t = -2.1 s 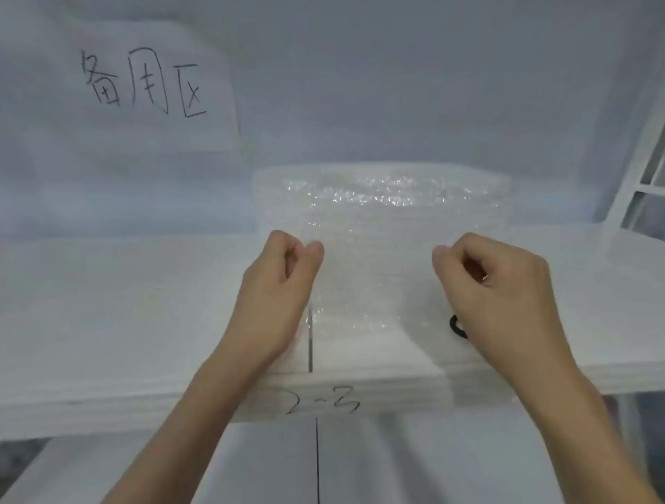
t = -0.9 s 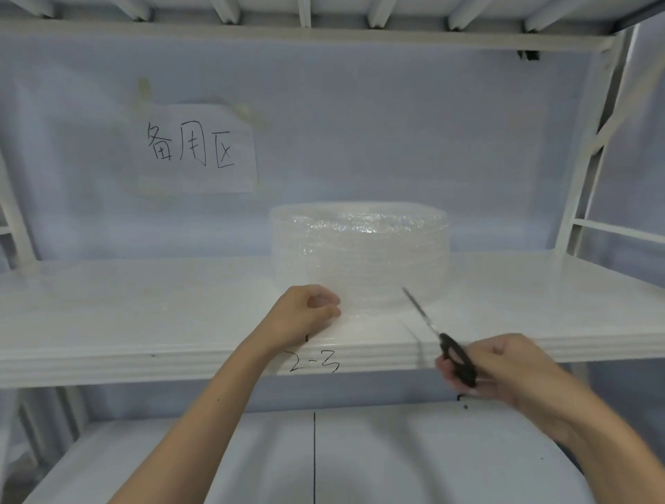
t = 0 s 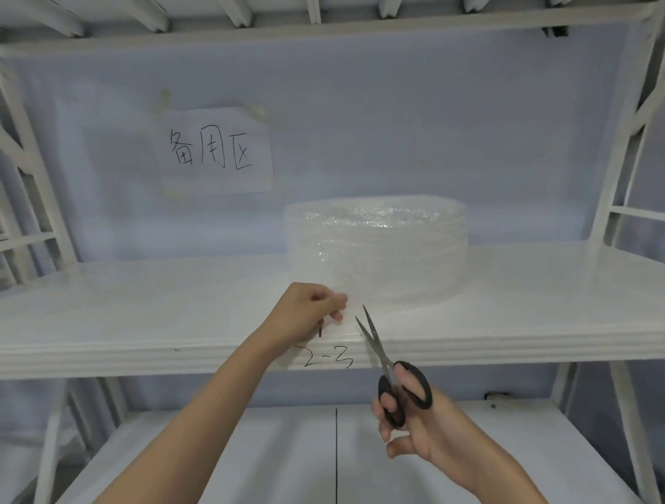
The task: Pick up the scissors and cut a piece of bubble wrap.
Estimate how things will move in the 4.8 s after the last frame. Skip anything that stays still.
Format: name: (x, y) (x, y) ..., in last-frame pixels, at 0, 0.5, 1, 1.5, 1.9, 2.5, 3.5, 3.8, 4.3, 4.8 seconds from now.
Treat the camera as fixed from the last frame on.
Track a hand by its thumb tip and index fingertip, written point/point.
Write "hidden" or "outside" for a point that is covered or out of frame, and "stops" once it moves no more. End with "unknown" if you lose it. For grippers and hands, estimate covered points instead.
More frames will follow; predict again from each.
black-handled scissors: (388, 368) (357, 343) (351, 342) (347, 327) (347, 318) (345, 310) (345, 283) (345, 278) (341, 276) (382, 257)
small piece of clear bubble wrap: hidden hidden (326, 320) (324, 314) (324, 306) (323, 312) (331, 311) (328, 308) (325, 310) (308, 305)
left hand: (344, 294)/(341, 313) (334, 298)/(331, 311) (338, 303)/(335, 315) (342, 301)/(340, 320) (334, 301)/(335, 313) (339, 305)/(337, 317) (340, 293)/(343, 311) (340, 295)/(346, 315) (337, 301)/(341, 320) (311, 292)/(318, 306)
right hand: (388, 370)/(390, 412) (357, 348)/(354, 386) (343, 353)/(353, 378) (339, 333)/(351, 370) (344, 317)/(348, 360) (336, 313)/(340, 351) (337, 283)/(328, 320) (339, 281)/(347, 320) (329, 275)/(345, 313) (361, 276)/(356, 289)

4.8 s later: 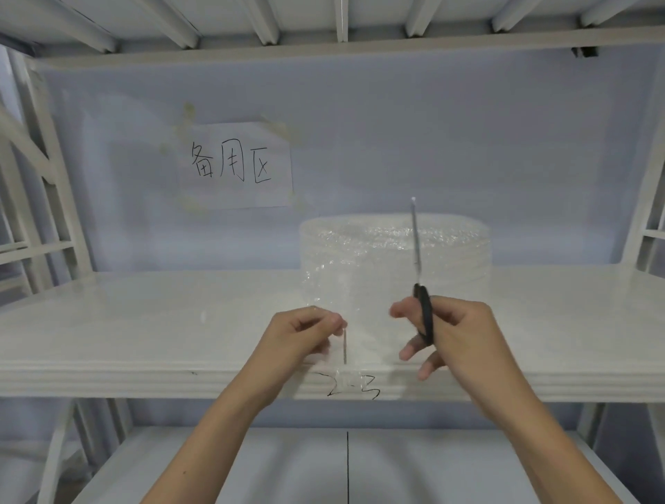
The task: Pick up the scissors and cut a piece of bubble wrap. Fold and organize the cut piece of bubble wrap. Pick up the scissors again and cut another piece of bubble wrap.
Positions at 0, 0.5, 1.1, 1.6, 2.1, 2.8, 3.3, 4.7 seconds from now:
black-handled scissors: (420, 284) (485, 327) (490, 332) (490, 332) (490, 332) (490, 332) (490, 332) (484, 330)
small piece of clear bubble wrap: (335, 330) (338, 321) (321, 321) (287, 330) (279, 330) (276, 333) (231, 328) (212, 334)
left hand: (338, 317)/(345, 332) (338, 307)/(339, 298) (321, 307)/(326, 302) (279, 312)/(289, 301) (270, 315)/(279, 304) (260, 312)/(274, 294) (217, 322)/(213, 317) (373, 317)/(374, 314)
right hand: (397, 304)/(391, 318) (502, 315)/(513, 351) (327, 311)/(324, 320) (300, 315)/(294, 320) (291, 310)/(287, 313) (287, 307)/(284, 310) (243, 308)/(245, 310) (489, 326)/(503, 338)

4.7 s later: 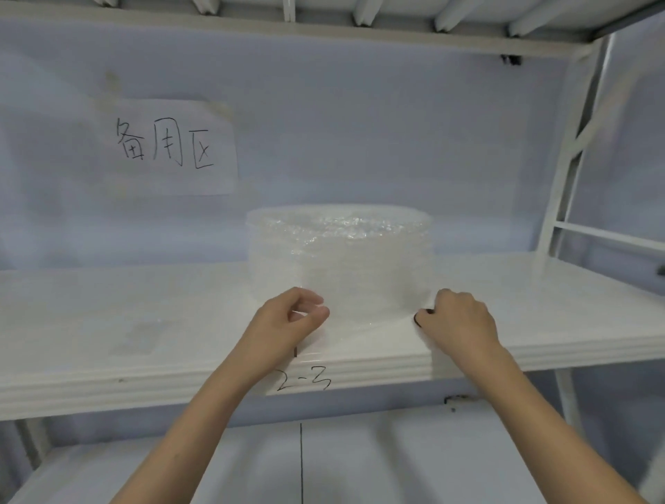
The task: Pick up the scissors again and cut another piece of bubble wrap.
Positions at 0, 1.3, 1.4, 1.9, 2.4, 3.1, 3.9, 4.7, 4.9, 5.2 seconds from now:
black-handled scissors: (428, 314) (378, 402) (375, 400) (356, 363) (353, 361) (349, 351) (347, 338) (356, 338) (353, 327) (352, 318)
small piece of clear bubble wrap: hidden hidden hidden hidden (316, 339) (320, 338) (319, 334) (319, 324) (323, 320) (324, 317)
left hand: (324, 307)/(326, 304) (331, 315)/(331, 322) (330, 316)/(331, 324) (327, 318)/(328, 320) (326, 324)/(324, 327) (333, 336)/(329, 338) (330, 322)/(332, 339) (326, 299)/(332, 313) (331, 300)/(335, 314) (332, 306)/(336, 320)
right hand: (432, 311)/(444, 321) (388, 416)/(379, 454) (385, 413)/(379, 453) (358, 363)/(354, 406) (347, 366)/(358, 404) (344, 359)/(354, 396) (339, 349)/(351, 388) (360, 344)/(362, 384) (348, 327)/(358, 372) (346, 319)/(356, 361)

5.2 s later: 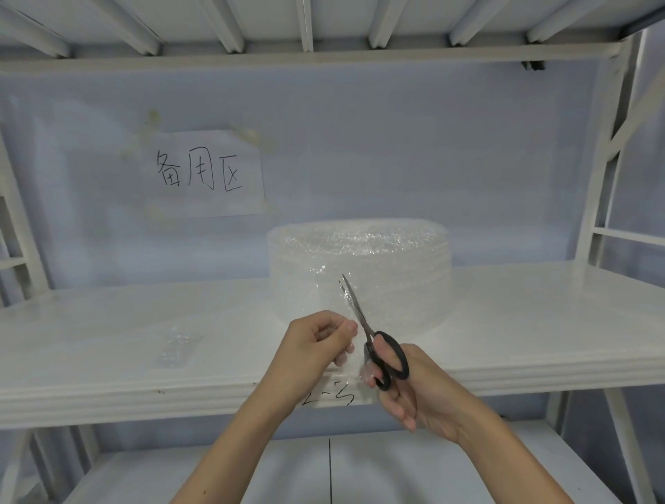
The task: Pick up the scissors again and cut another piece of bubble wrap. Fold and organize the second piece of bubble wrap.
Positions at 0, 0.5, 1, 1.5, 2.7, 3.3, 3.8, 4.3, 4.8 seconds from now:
black-handled scissors: (371, 335) (364, 330) (364, 326) (378, 338) (362, 302) (431, 280) (454, 324) stops
small piece of clear bubble wrap: (344, 333) (342, 328) (347, 330) (349, 331) (350, 343) (337, 332) (340, 335) (317, 327) (279, 341)
left hand: (352, 322)/(357, 336) (341, 287)/(345, 313) (345, 300)/(349, 312) (344, 302)/(352, 312) (354, 325)/(359, 338) (336, 317)/(344, 326) (338, 318)/(341, 332) (309, 311)/(318, 320) (275, 327)/(279, 320)
right hand: (365, 335)/(376, 377) (359, 337)/(362, 372) (354, 330)/(359, 363) (380, 343)/(373, 382) (353, 308)/(366, 343) (414, 297)/(407, 315) (457, 323)/(469, 342) (327, 318)/(332, 333) (290, 321)/(287, 329)

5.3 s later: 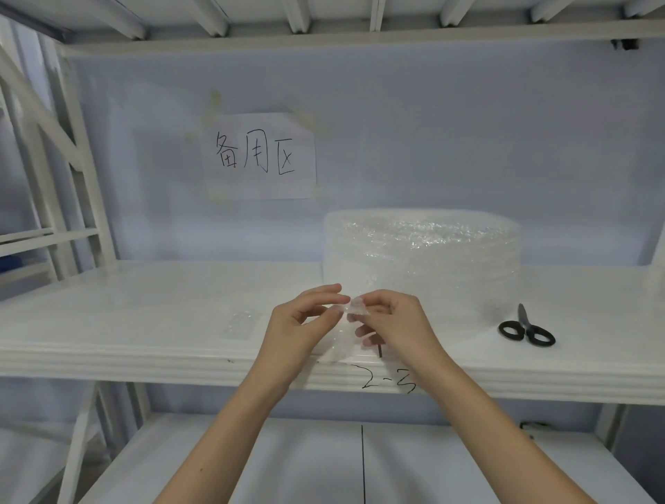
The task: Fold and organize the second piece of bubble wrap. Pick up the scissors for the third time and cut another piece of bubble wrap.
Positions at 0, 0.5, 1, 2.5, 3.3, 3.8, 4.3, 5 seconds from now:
black-handled scissors: (526, 328) (526, 328) (526, 328) (526, 328) (526, 328) (526, 328) (525, 324) (549, 337)
small piece of clear bubble wrap: (346, 323) (349, 321) (348, 316) (285, 316) (272, 324) (264, 326) stops
left hand: (339, 309)/(350, 300) (341, 309)/(352, 302) (337, 316)/(346, 308) (271, 318)/(269, 309) (246, 316)/(255, 319) (332, 309)/(341, 318) (430, 313)/(426, 309) (428, 326)/(437, 326)
right hand: (351, 310)/(350, 307) (349, 310)/(346, 316) (355, 303)/(349, 304) (290, 302)/(291, 303) (283, 297)/(286, 292) (401, 302)/(407, 335) (521, 322)/(547, 337) (542, 342)/(572, 337)

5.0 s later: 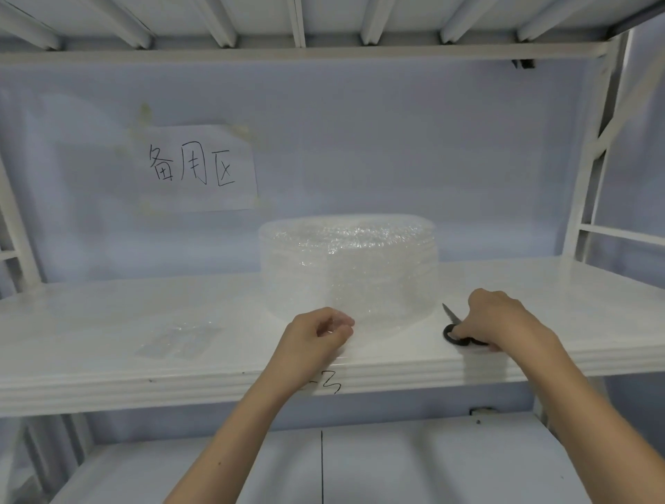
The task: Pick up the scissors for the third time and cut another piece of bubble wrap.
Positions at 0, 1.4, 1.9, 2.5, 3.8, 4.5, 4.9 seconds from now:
black-handled scissors: (460, 327) (369, 359) (369, 363) (362, 360) (349, 348) (347, 337) (348, 339)
left hand: (349, 327)/(357, 326) (340, 323)/(344, 335) (340, 329)/(342, 336) (342, 314)/(343, 331) (337, 325)/(334, 341) (333, 325)/(333, 336) (326, 293)/(328, 317)
right hand: (455, 332)/(477, 325) (378, 371)/(369, 404) (365, 376)/(376, 405) (355, 374)/(364, 402) (339, 361)/(355, 391) (341, 345)/(352, 380) (340, 350)/(359, 384)

